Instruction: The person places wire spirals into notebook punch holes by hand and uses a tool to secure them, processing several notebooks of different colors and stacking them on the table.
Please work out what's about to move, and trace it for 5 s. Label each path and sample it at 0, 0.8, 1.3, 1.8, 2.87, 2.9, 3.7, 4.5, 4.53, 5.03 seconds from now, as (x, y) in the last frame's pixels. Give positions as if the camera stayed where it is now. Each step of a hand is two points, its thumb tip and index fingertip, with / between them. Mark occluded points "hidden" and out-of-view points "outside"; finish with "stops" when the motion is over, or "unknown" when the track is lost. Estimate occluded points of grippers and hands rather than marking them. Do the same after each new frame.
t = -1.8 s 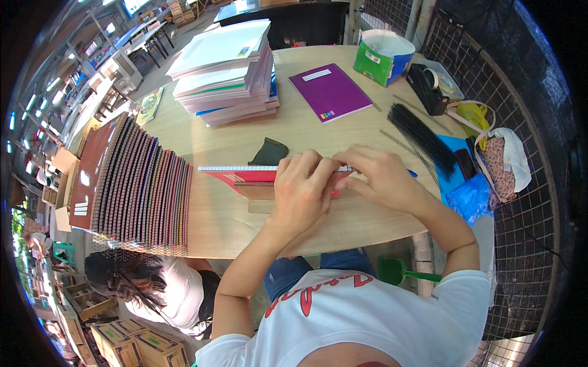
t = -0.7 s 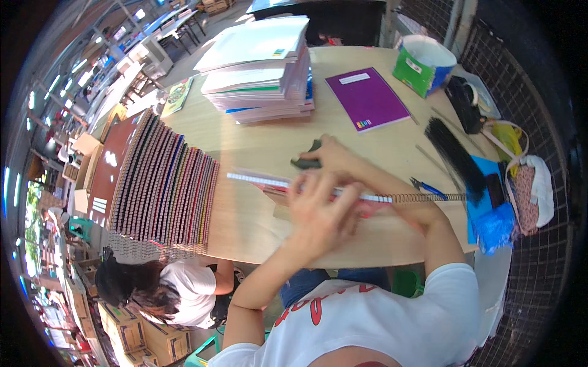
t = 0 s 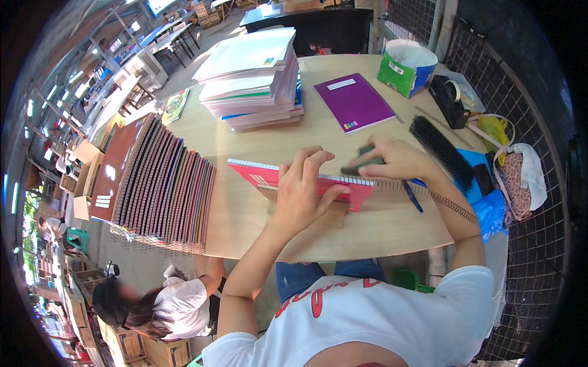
pink notebook: (301, 183) (306, 180) (313, 186) (322, 183) (309, 185) (310, 185) (313, 185) (323, 189) stops
black wire spiral: (404, 186) (370, 176) (360, 186) (349, 173) (327, 186) (330, 187) (321, 172) (334, 171) stops
dark green rubber pad: (363, 161) (356, 151) (342, 160) (321, 153) (275, 155) (280, 150) (307, 154) stops
blue-handled pliers: (412, 193) (412, 193) (412, 193) (412, 193) (412, 193) (412, 193) (412, 193) (339, 135) (309, 142) (241, 126)
left hand: (346, 190)/(329, 156) (285, 168)/(251, 151) (292, 172)/(259, 159) (294, 174)/(263, 160) (258, 167)/(248, 158) (258, 166)/(249, 158) (265, 165)/(260, 159) (272, 167)/(270, 159) stops
right hand: (372, 167)/(365, 156) (354, 164)/(335, 155) (345, 156)/(327, 141) (324, 152)/(317, 145) (288, 139)/(282, 134) (285, 146)/(285, 136) (336, 167)/(332, 138) (367, 131)/(352, 103) (338, 136)/(314, 112) (263, 152)/(248, 148)

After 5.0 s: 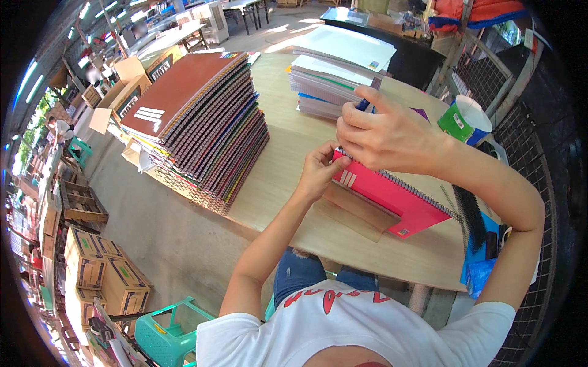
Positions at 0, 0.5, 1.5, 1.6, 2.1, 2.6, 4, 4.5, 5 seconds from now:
pink notebook: (390, 197) (387, 195) (139, 75) (124, 69) (193, 91) (181, 85) stops
black wire spiral: (402, 184) (397, 176) (158, 96) (134, 92) (194, 99) (197, 90) stops
blue-handled pliers: (360, 110) (367, 153) (431, 224) stops
right hand: (365, 142)/(354, 132) (368, 173)/(381, 165) (430, 227)/(438, 217) (428, 227)/(437, 217) (430, 229)/(438, 219) (391, 228)/(406, 198) (361, 62)/(385, 58) stops

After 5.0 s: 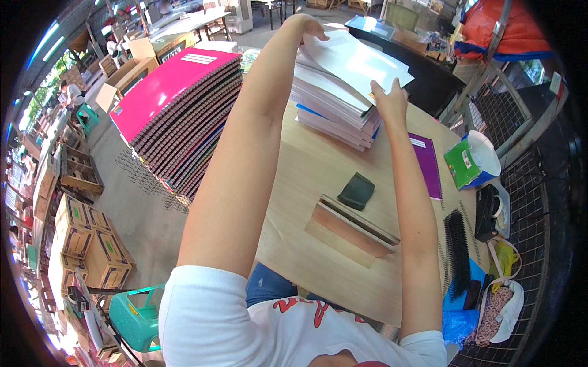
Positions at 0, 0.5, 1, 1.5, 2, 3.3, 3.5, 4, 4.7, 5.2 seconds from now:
left hand: (333, 41)/(312, 40) (332, 41)/(311, 41) (330, 39)/(310, 34) (310, 31)/(301, 27) (345, 81)/(358, 68) (383, 91)/(400, 87) (383, 90)/(400, 88) (382, 91)/(401, 88) (382, 93)/(402, 88) (380, 80)/(394, 69)
right hand: (371, 82)/(398, 80) (368, 83)/(396, 79) (367, 82)/(396, 78) (367, 82)/(391, 79) (417, 120)/(419, 115) (401, 206)/(402, 203) (402, 207)/(402, 204) (400, 206)/(401, 204) (400, 207)/(402, 204) (442, 173)/(436, 166)

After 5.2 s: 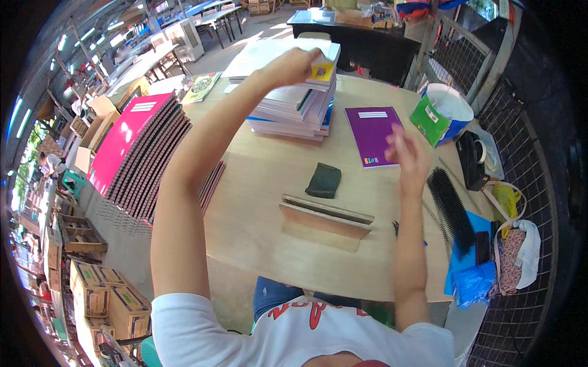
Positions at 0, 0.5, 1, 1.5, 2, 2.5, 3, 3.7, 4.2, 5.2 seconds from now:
white notebook: (280, 58) (281, 52) (282, 20) (295, 75) (266, 165) (331, 202) (317, 218) (319, 210) (317, 213) (311, 225)
black wire spiral: (435, 219) (435, 219) (435, 219) (435, 219) (435, 219) (435, 219) (435, 219) (427, 232) (425, 239) (413, 267)
left hand: (312, 68)/(323, 52) (285, 87)/(275, 55) (246, 30)/(233, 21) (248, 100)/(238, 85) (244, 177)/(228, 152) (285, 206)/(282, 186) (297, 236)/(288, 218) (371, 219)/(382, 212) (371, 227)/(377, 224) (358, 254)/(368, 253)
right hand: (399, 136)/(393, 132) (322, 46)/(323, 38) (332, 19)/(333, 10) (348, 85)/(351, 82) (312, 181)/(313, 175) (367, 220)/(371, 209) (395, 215)/(400, 203) (414, 222)/(409, 210) (404, 230)/(400, 218) (392, 260)/(386, 256)

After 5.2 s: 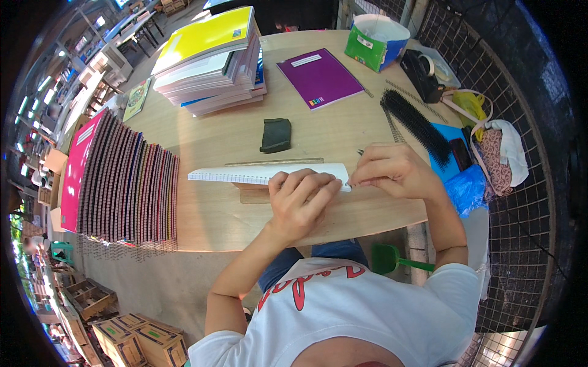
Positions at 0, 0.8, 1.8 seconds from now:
white notebook: (268, 175) (263, 159) (264, 159)
black wire spiral: (390, 183) (392, 162) (383, 164)
left hand: (328, 189)/(337, 183) (334, 156)/(331, 150) (340, 152)/(337, 144)
right hand: (366, 183)/(357, 180) (360, 158)/(355, 149) (362, 156)/(359, 149)

